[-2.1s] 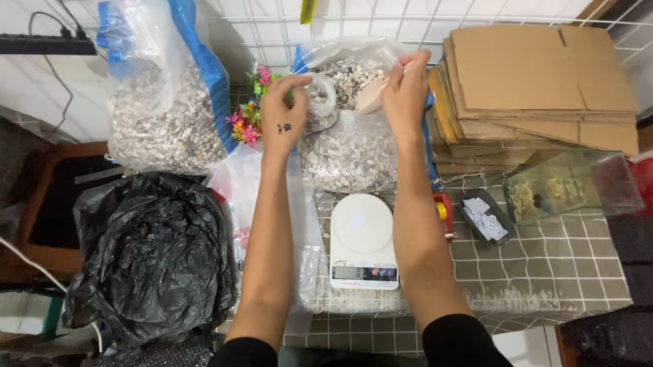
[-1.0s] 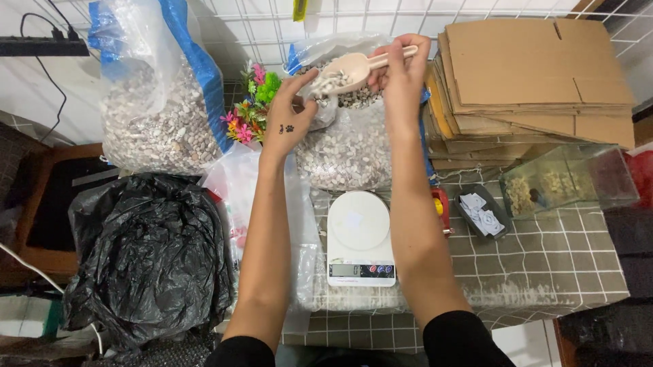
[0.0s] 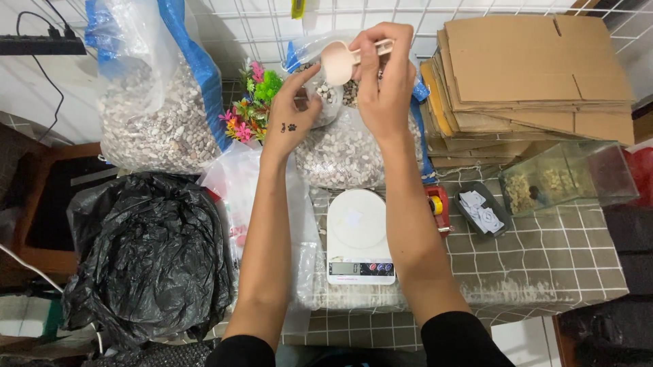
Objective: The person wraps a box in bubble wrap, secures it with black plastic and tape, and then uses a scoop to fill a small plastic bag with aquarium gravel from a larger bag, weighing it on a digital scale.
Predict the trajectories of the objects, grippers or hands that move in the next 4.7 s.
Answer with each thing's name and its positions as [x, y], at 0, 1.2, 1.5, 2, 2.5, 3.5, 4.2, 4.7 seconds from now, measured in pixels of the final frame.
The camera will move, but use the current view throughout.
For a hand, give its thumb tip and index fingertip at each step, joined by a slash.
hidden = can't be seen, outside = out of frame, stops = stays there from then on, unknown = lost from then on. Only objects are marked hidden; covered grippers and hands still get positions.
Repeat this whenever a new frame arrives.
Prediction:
beige plastic scoop: [342, 61] [310, 121] [324, 112] [354, 99] [342, 105] [364, 84] [343, 91] [363, 76]
small clear plastic bag of gravel: [325, 102] [298, 91] [294, 88] [289, 98] [290, 99] [294, 94] [309, 99] [321, 93]
left hand: [316, 96]/[321, 64] [275, 86]/[285, 64] [273, 82]/[277, 65] [255, 84]/[258, 67] [268, 84]/[274, 75] [276, 69]/[284, 76] [290, 87]/[305, 88] [316, 91]/[316, 53]
right hand: [368, 43]/[365, 40] [318, 105]/[324, 112] [337, 91]/[342, 94] [369, 79]/[372, 86] [353, 80]/[358, 84] [380, 65]/[383, 71] [359, 94]/[357, 101] [383, 76]/[384, 85]

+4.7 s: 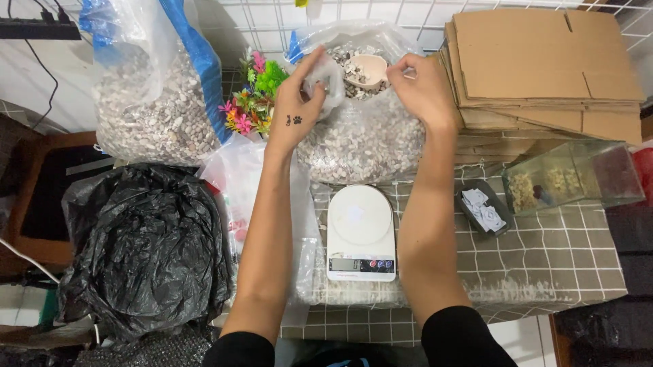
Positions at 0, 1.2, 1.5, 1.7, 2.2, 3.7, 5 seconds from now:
beige plastic scoop: [368, 70] [332, 57] [356, 82] [356, 108] [362, 126] [365, 145] [365, 145]
small clear plastic bag of gravel: [325, 87] [319, 96] [321, 95] [320, 96] [316, 98] [342, 103] [404, 135]
small white paper label: [355, 213] [355, 213] [355, 213] [355, 213] [355, 213] hidden [369, 200]
left hand: [321, 85]/[321, 46] [303, 78]/[302, 58] [315, 90]/[309, 80] [311, 95]/[307, 89] [295, 80]/[290, 90] [319, 75]/[311, 93] [380, 217]/[378, 212]
right hand: [390, 70]/[389, 80] [344, 73]/[349, 59] [372, 92]/[371, 84] [373, 128]/[368, 116] [371, 137]/[375, 120] [295, 215]/[302, 200] [371, 153]/[407, 123]

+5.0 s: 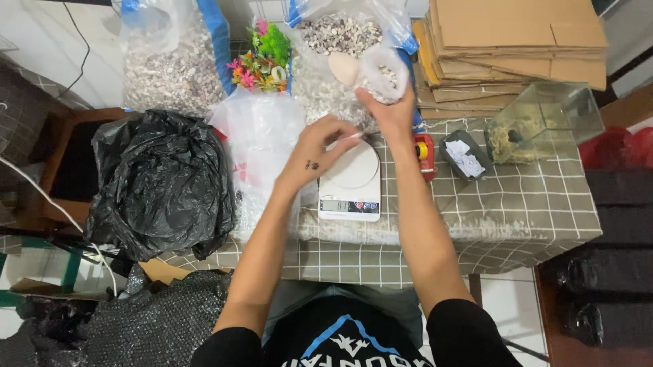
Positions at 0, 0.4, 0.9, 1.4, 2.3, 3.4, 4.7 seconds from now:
small clear plastic bag of gravel: [385, 76] [351, 96] [346, 111] [349, 139] [354, 132] [349, 143] [347, 134]
small white paper label: [354, 136] [463, 147] hidden hidden hidden hidden hidden
left hand: [360, 139]/[359, 135] [461, 156]/[471, 138] [283, 86]/[291, 80] [323, 128]/[324, 128] [323, 162]/[326, 153] [312, 147]/[312, 136] [357, 156]/[347, 129]
right hand: [356, 94]/[388, 66] [329, 109]/[357, 75] [332, 129]/[341, 108] [349, 163]/[344, 138] [350, 153]/[345, 126] [345, 171]/[329, 135] [380, 83]/[382, 66]

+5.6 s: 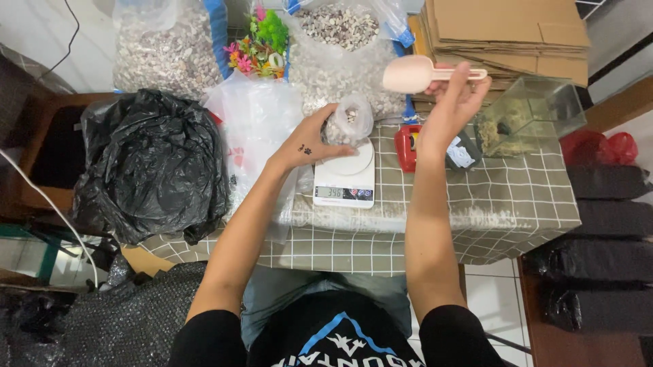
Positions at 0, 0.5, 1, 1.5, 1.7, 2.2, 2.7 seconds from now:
beige plastic scoop: [418, 74] [388, 60] stops
left hand: [356, 151]/[348, 107] [359, 147]/[349, 107] [359, 146]/[343, 103] [354, 141]/[336, 96] [352, 142]/[336, 99] [351, 133]/[342, 97] [283, 178]/[284, 164]
right hand: [464, 70]/[462, 72] [376, 89]/[381, 80] [388, 89]/[384, 81] [361, 143]/[376, 128] [357, 149]/[373, 131] [347, 146]/[368, 127] [341, 141]/[365, 120]

